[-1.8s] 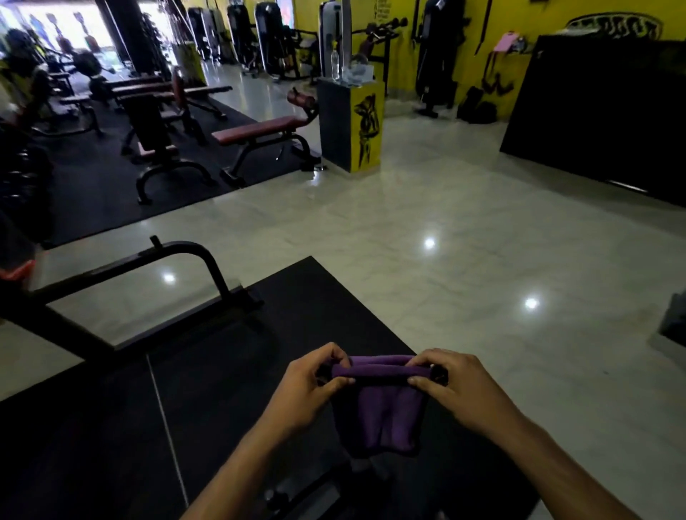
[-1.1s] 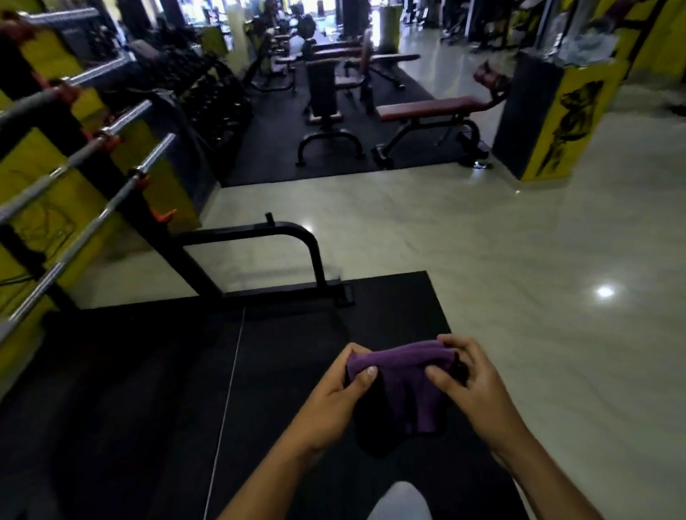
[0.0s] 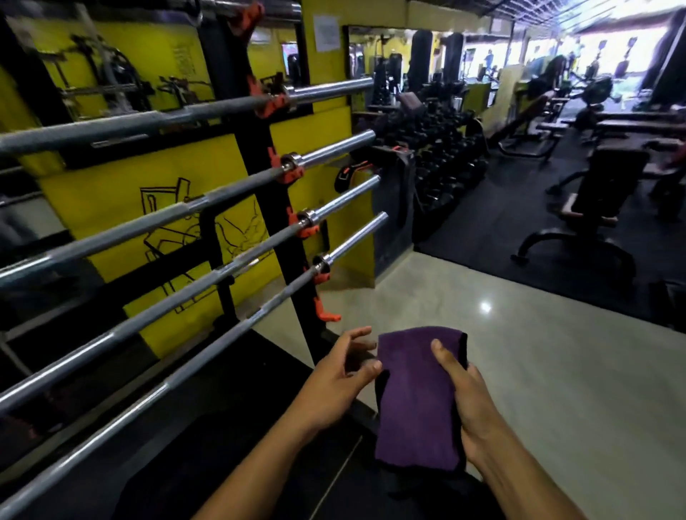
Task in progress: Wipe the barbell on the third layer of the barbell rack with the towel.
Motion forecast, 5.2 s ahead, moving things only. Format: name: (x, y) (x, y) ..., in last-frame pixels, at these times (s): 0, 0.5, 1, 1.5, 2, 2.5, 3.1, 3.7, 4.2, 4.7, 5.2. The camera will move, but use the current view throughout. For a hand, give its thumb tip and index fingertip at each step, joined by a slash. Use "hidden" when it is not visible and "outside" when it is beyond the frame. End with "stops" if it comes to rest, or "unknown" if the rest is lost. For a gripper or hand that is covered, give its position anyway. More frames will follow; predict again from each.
purple and black towel: (419, 399) (365, 234) (395, 161) (360, 141) (355, 141) (351, 144) (350, 136) (336, 149) (337, 151) (322, 164) (320, 166)
left hand: (375, 354)/(371, 324) (307, 206)/(309, 185) (327, 155)/(332, 133) (322, 164)/(332, 145) (323, 164)/(332, 144) (322, 164)/(332, 144) (318, 145)/(320, 133) (306, 155)/(308, 148) (301, 157)/(307, 145) (288, 165)/(296, 156) (286, 172)/(297, 150)
right hand: (425, 337)/(413, 341) (372, 196)/(370, 200) (400, 116)/(397, 130) (351, 123)/(355, 128) (345, 137)/(347, 137) (337, 138)/(343, 141) (344, 120)/(343, 124) (328, 150)/(327, 147) (330, 143)/(330, 143) (293, 143)/(300, 152) (294, 143)/(302, 156)

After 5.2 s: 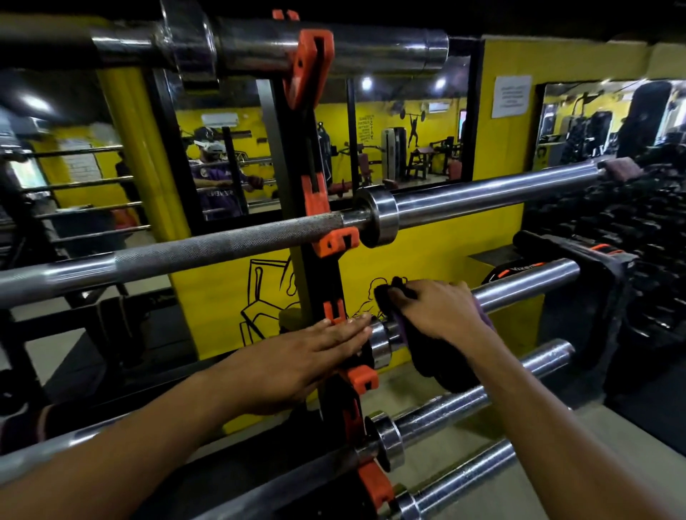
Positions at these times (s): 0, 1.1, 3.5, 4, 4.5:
purple and black towel: (431, 341) (547, 360) hidden hidden (391, 392)
left hand: (339, 366)/(374, 326) (403, 334)/(428, 294) unknown
right hand: (386, 288)/(401, 309) (606, 340)/(573, 331) unknown

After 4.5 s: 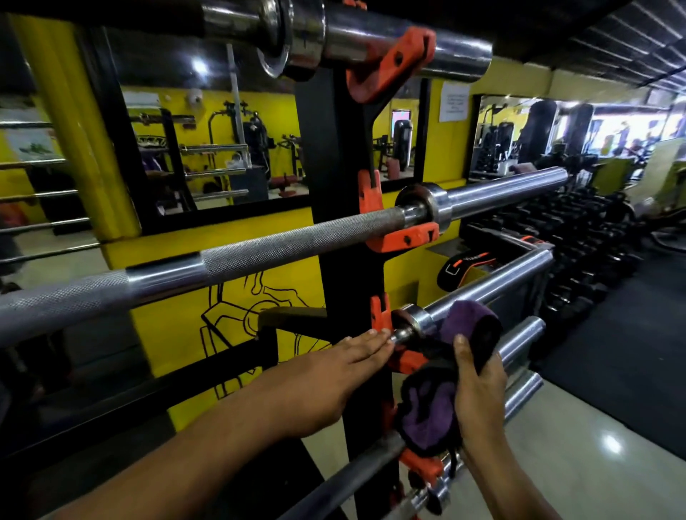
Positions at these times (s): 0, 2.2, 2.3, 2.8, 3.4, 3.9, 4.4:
purple and black towel: (443, 375) (495, 371) (486, 340) (394, 319) (431, 371) (424, 404) outside
left hand: (347, 375)/(402, 331) (374, 378)/(401, 336) (374, 378)/(399, 338) (336, 386)/(356, 332) (291, 435)/(319, 372) (277, 505)/(288, 399) outside
right hand: (457, 337)/(457, 326) (504, 327)/(485, 334) (472, 308)/(464, 314) (395, 327)/(389, 295) (380, 320)/(383, 308) (430, 362)/(416, 338) outside

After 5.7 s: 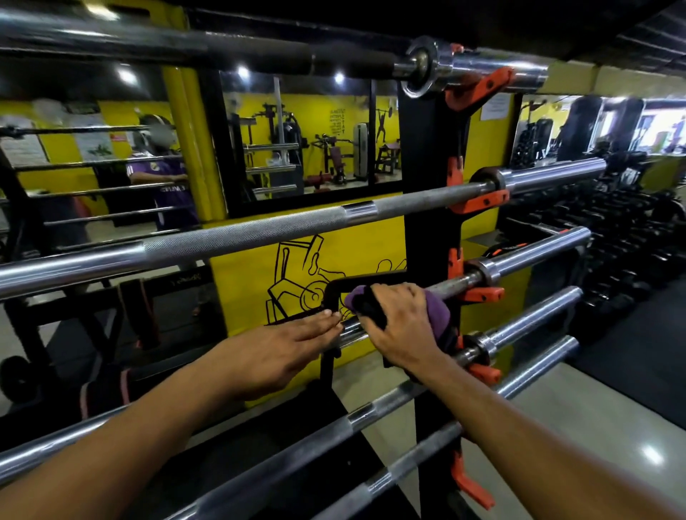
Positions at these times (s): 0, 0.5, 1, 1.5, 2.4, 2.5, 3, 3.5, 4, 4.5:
purple and black towel: (413, 311) (437, 300) (437, 288) (394, 313) (343, 334) (320, 344) (245, 385) (212, 399) (314, 347) (181, 404)
left hand: (317, 352)/(346, 318) (313, 355)/(348, 323) (313, 360)/(345, 320) (319, 364)/(341, 316) (76, 393)/(39, 396) (79, 391)/(40, 395) (69, 405)/(18, 401) (60, 417)/(19, 408) (57, 411)/(15, 393) (92, 445)/(48, 458)
right hand: (364, 315)/(370, 297) (392, 289)/(393, 280) (426, 278)/(431, 273) (394, 319)/(387, 304) (347, 350)/(311, 321) (317, 361)/(281, 333) (260, 387)/(204, 372) (210, 401)/(155, 389) (322, 359)/(280, 344) (175, 420)/(119, 404)

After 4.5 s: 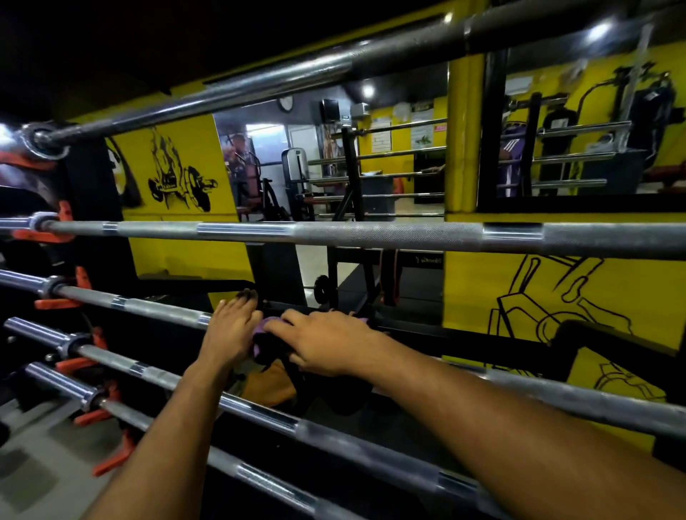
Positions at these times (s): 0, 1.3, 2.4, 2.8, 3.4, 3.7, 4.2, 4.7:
purple and black towel: (295, 345) (191, 323) (227, 331) (198, 323) (186, 304) (182, 310) (235, 447) outside
left hand: (264, 340)/(252, 334) (156, 295)/(163, 282) (158, 297)/(162, 284) (160, 295)/(161, 282) (133, 303)/(155, 294) (149, 296)/(153, 306) (191, 327)/(228, 311) (337, 370)/(375, 337)
right hand: (285, 353)/(264, 322) (196, 329)/(181, 300) (225, 345)/(205, 312) (194, 330)/(182, 299) (198, 330)/(179, 284) (194, 332)/(172, 292) (253, 433)/(277, 420) outside

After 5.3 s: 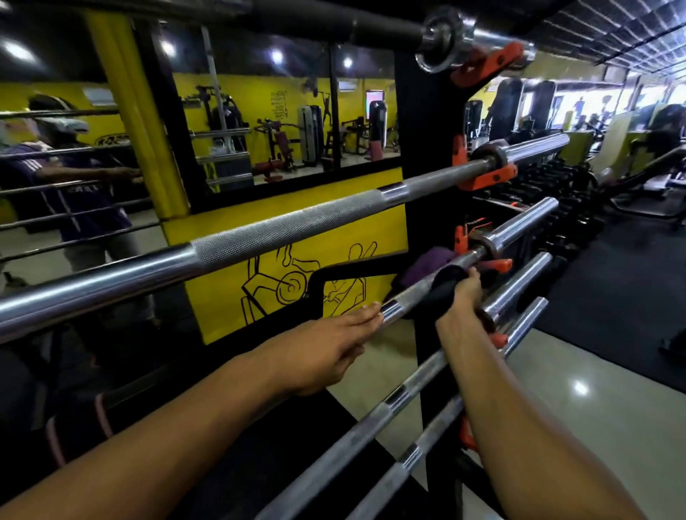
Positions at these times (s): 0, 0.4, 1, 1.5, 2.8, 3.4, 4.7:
purple and black towel: (434, 281) (417, 292) (416, 292) (369, 318) (248, 401) (327, 355) outside
left hand: (365, 341)/(391, 305) (332, 369)/(365, 316) (333, 366)/(366, 318) (198, 294)/(248, 235) (162, 282)/(242, 227) (166, 286)/(241, 226) outside
right hand: (463, 267)/(445, 272) (462, 268)/(446, 268) (456, 276)/(435, 276) (422, 297)/(405, 311) (303, 376)/(300, 380) (367, 320)/(351, 334) (146, 472)/(119, 468)

